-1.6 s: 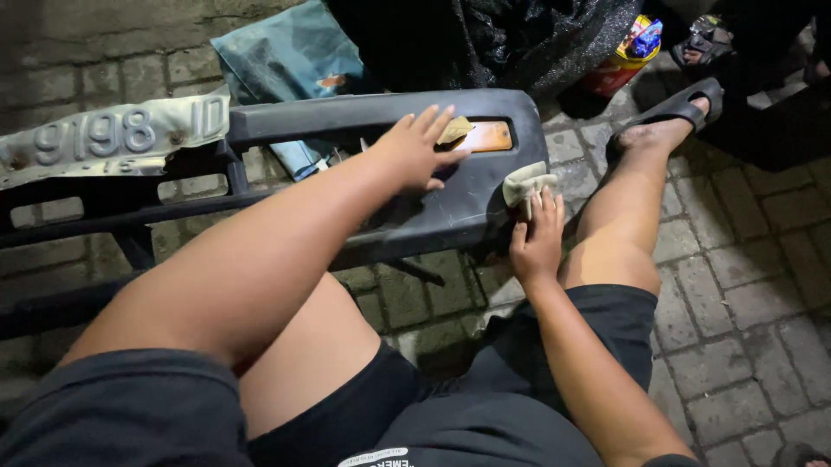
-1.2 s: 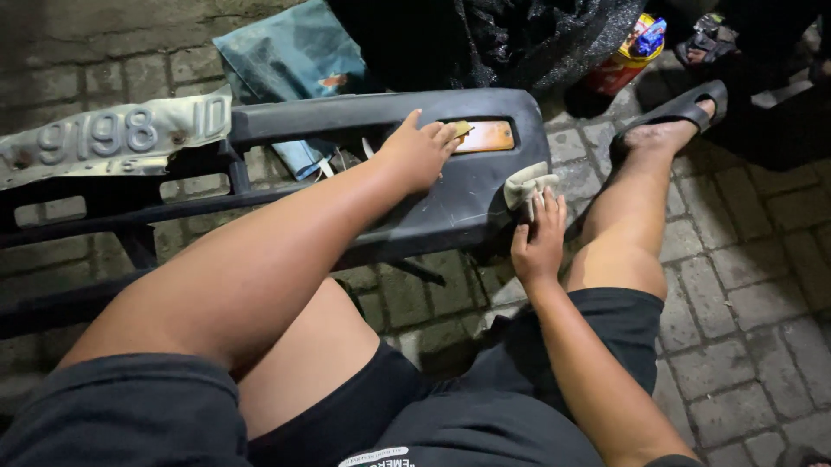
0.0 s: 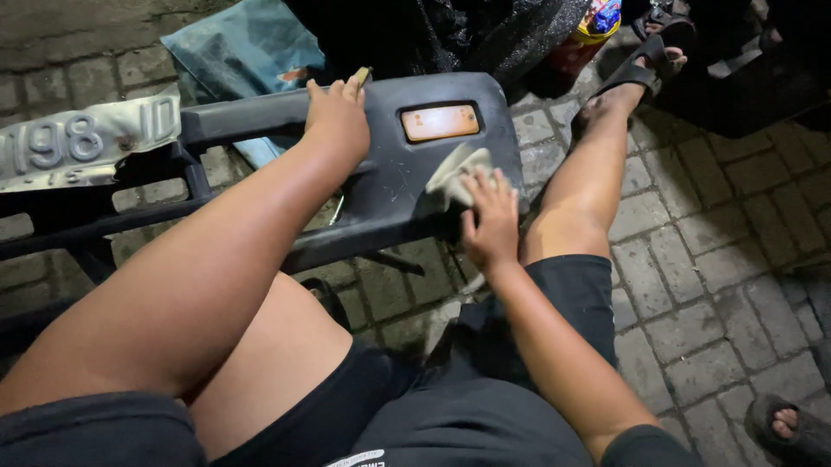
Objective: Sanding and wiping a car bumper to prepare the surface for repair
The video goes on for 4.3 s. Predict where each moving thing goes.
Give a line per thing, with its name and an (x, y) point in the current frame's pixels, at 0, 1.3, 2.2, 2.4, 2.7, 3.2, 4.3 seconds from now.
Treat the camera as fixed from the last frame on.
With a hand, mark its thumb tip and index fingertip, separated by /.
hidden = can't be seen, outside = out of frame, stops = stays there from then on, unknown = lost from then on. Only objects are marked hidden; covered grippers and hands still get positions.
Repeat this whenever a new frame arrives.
beige wiping cloth: (457, 175) (426, 194) (426, 196) (426, 196) (426, 195) (489, 178) (435, 197)
small folded sandpaper piece: (360, 78) hidden hidden hidden (312, 87) stops
left hand: (359, 129)/(361, 89) (292, 91)/(287, 47) (296, 110)/(288, 56) (300, 127)/(297, 68) (323, 137)/(318, 96) (332, 143)/(320, 98) (319, 139)/(320, 113)
right hand: (467, 215)/(461, 179) (423, 239)/(417, 195) (424, 238)/(418, 194) (425, 236)/(418, 196) (433, 237)/(420, 196) (487, 219)/(491, 181) (448, 236)/(431, 199)

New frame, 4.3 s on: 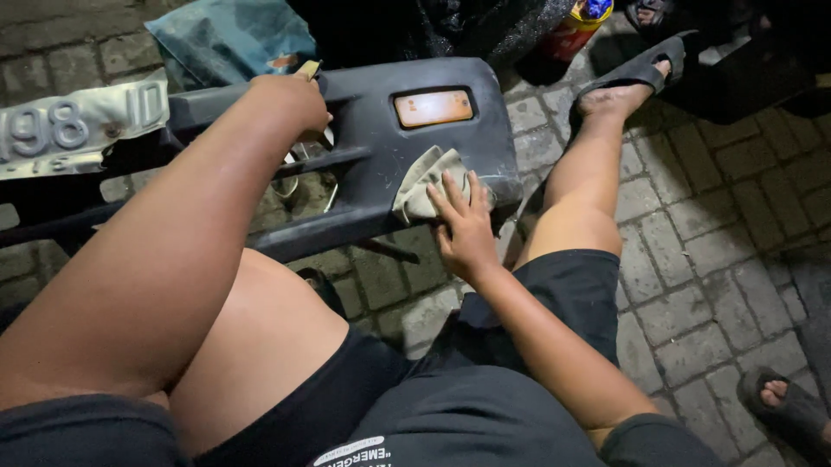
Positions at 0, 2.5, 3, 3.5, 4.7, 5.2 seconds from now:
beige wiping cloth: (432, 185) (483, 168) (481, 167) (483, 166) stops
small folded sandpaper piece: (308, 70) (386, 123) (386, 123) (386, 123) hidden hidden
right hand: (446, 225)/(429, 187) (471, 208)/(486, 171) (465, 207)/(483, 170) (469, 204)/(487, 169) (476, 200)/(490, 166) (476, 203)/(491, 165)

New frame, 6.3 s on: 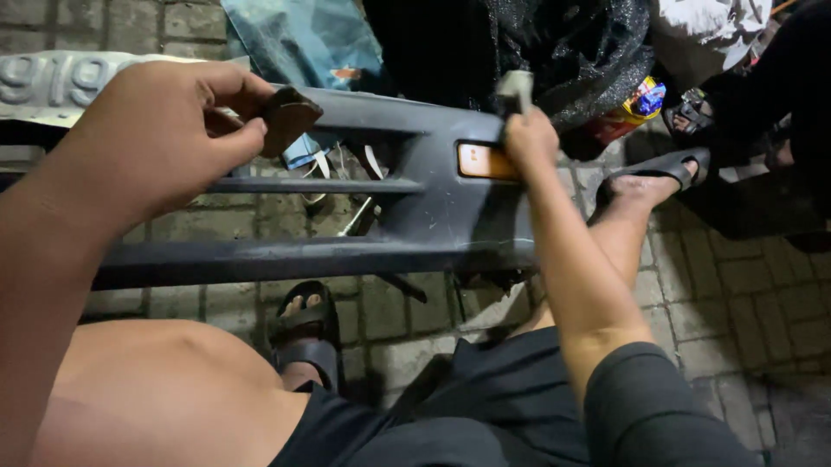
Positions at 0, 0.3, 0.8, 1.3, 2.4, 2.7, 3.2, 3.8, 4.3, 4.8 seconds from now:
beige wiping cloth: (515, 92) (384, 140) (449, 249) (450, 244) (459, 243) stops
small folded sandpaper piece: (288, 119) (326, 122) (324, 135) (321, 243) hidden hidden hidden hidden hidden hidden
left hand: (256, 129)/(280, 111) (297, 129)/(315, 105) (293, 139)/(319, 126) (303, 249)/(311, 236) (369, 279)/(368, 268) (361, 282)/(362, 271) (365, 286)/(363, 276) (368, 279)/(366, 271) (367, 275)/(364, 262) (364, 270)/(362, 261)
right hand: (520, 120)/(519, 123) (390, 180)/(377, 126) (477, 288)/(446, 246) (459, 286)/(450, 232) (465, 284)/(453, 232) (463, 283)/(454, 234) stops

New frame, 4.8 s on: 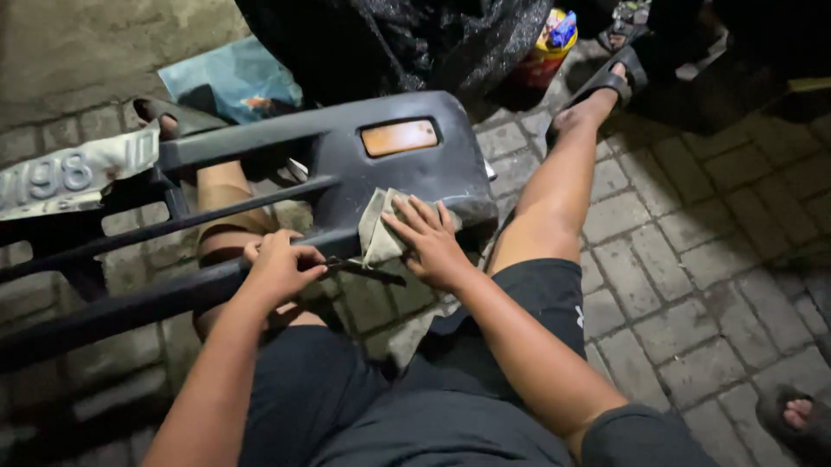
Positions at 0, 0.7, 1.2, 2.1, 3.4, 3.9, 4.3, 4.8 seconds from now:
beige wiping cloth: (392, 224) (392, 223) (492, 179) (493, 167) (374, 221) (458, 172) (374, 215) (412, 190)
small folded sandpaper piece: hidden hidden hidden (334, 202) (332, 226) stops
left hand: (320, 269)/(318, 263) (325, 271)/(322, 265) (322, 266)/(320, 259) (329, 217)/(331, 207) (333, 233)/(330, 210) (334, 238)/(333, 213) (331, 240)/(325, 211) (333, 241)/(320, 209)
right hand: (409, 261)/(384, 216) (411, 254)/(392, 210) (503, 195)/(513, 178) (490, 185)/(495, 191) (384, 247)/(369, 218) (459, 208)/(473, 174) (416, 230)/(385, 205) (431, 229)/(423, 193)

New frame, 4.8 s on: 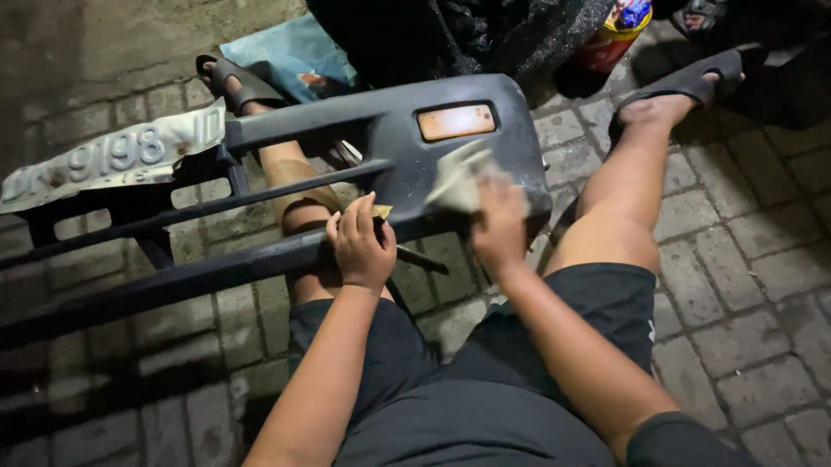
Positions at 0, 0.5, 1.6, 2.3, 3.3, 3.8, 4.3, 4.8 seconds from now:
beige wiping cloth: (465, 178) (493, 170) (542, 160) (558, 153) (524, 150) (432, 182) (435, 183) (510, 143)
right hand: (481, 220)/(476, 182) (518, 202)/(511, 170) (527, 183)/(532, 190) (543, 178)/(544, 188) (517, 185)/(529, 172) (448, 226)/(445, 184) (418, 234)/(429, 179) (492, 166)/(498, 133)

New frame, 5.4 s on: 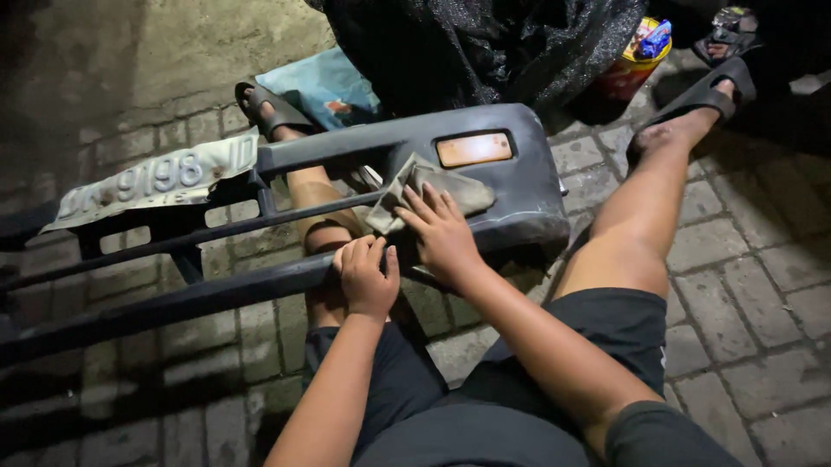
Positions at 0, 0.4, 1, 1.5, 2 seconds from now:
beige wiping cloth: (428, 195) (529, 185) (472, 211) (553, 196) (565, 166)
right hand: (419, 238)/(398, 210) (515, 216)/(523, 185) (452, 272)/(453, 224) (545, 207)/(561, 200) (560, 171)/(565, 183)

